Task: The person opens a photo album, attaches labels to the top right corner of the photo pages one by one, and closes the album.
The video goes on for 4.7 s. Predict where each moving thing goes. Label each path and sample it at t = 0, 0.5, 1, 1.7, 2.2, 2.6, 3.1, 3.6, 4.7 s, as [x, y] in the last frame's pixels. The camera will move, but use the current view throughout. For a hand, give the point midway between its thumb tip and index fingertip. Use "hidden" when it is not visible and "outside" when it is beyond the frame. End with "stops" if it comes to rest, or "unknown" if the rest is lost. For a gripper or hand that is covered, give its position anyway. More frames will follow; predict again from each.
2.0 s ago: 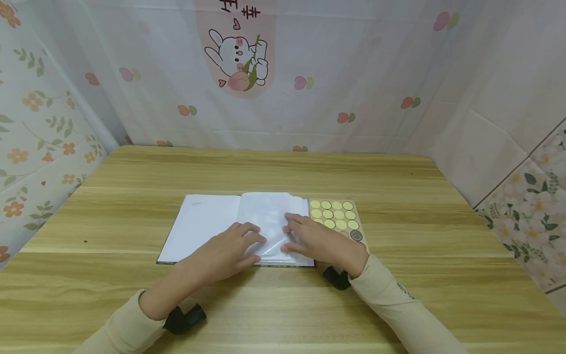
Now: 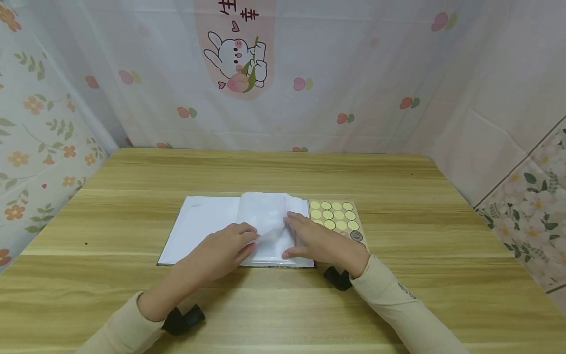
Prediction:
translucent album page: [264, 218] [258, 215] [248, 212] [224, 216] [217, 222] [213, 226] [210, 229] stops
left hand: [259, 244] [252, 239] [239, 226] [220, 207] [205, 206] [196, 226] [188, 244] [186, 246] [201, 223]

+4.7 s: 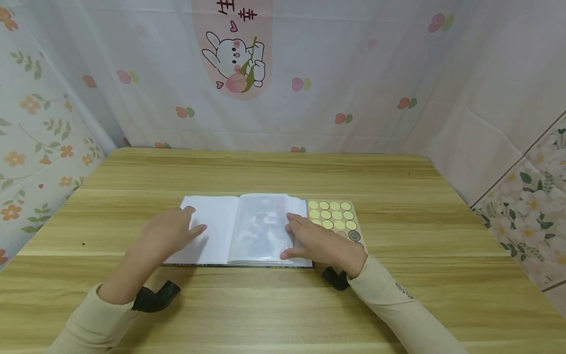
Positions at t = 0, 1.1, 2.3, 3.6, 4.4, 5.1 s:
left hand: [200, 223] [242, 226] [262, 250] stops

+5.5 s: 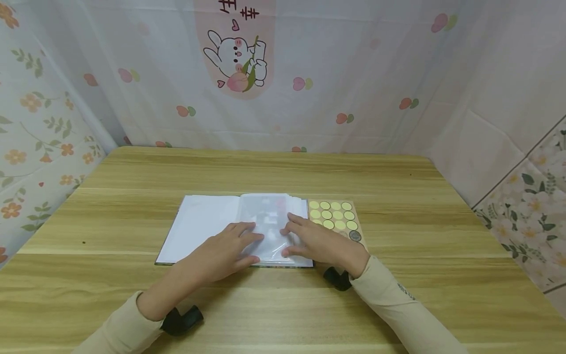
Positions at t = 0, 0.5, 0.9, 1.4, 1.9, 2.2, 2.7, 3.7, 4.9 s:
translucent album page: [264, 226] [263, 225] [263, 225] [264, 224] [264, 223] [264, 224] [264, 223] [264, 221] [259, 214]
left hand: [262, 250] [262, 249] [262, 249] [263, 250] [262, 249] [262, 248] [262, 247] [261, 245] [250, 236]

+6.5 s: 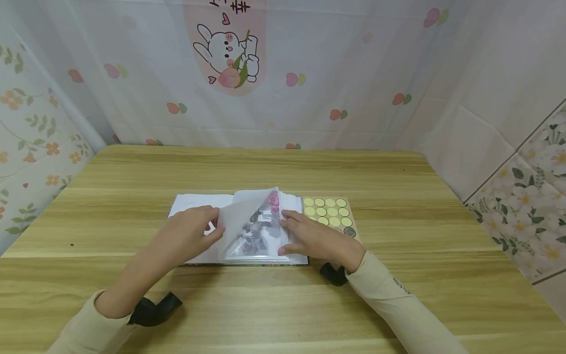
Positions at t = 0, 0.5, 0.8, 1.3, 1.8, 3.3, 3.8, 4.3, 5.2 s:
translucent album page: [238, 215] [235, 216] [234, 216] [231, 217] [225, 218] [200, 229] [199, 221] stops
left hand: [218, 232] [215, 234] [213, 236] [209, 239] [206, 240] [168, 238] [210, 226] [241, 237] [247, 244]
right hand: [282, 237] [282, 237] [282, 238] [283, 238] [282, 232] [282, 231] [282, 231] [282, 232] [287, 225]

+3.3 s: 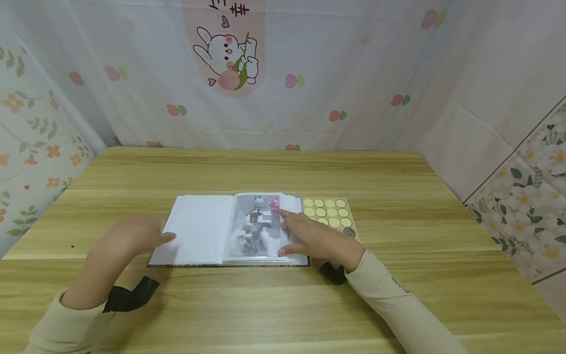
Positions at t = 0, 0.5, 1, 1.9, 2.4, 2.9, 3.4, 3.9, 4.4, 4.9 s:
left hand: [168, 239] [210, 227] [241, 238] [247, 244] stops
right hand: [282, 231] [282, 232] [281, 233] [287, 226] [312, 213] [319, 230] stops

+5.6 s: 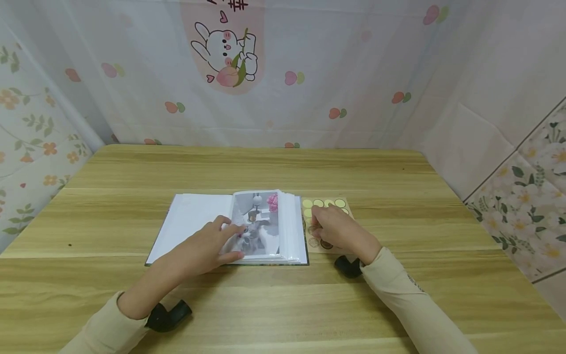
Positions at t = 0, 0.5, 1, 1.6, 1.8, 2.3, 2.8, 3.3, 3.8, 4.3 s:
round tan sticker: [313, 231] [314, 231] [314, 229] [314, 228] [314, 227] [313, 224] [308, 214] [281, 202] [271, 201] [272, 201]
right hand: [317, 232] [318, 230] [318, 228] [319, 224] [319, 222] [319, 221] [314, 211] [287, 196] [278, 194] [276, 194]

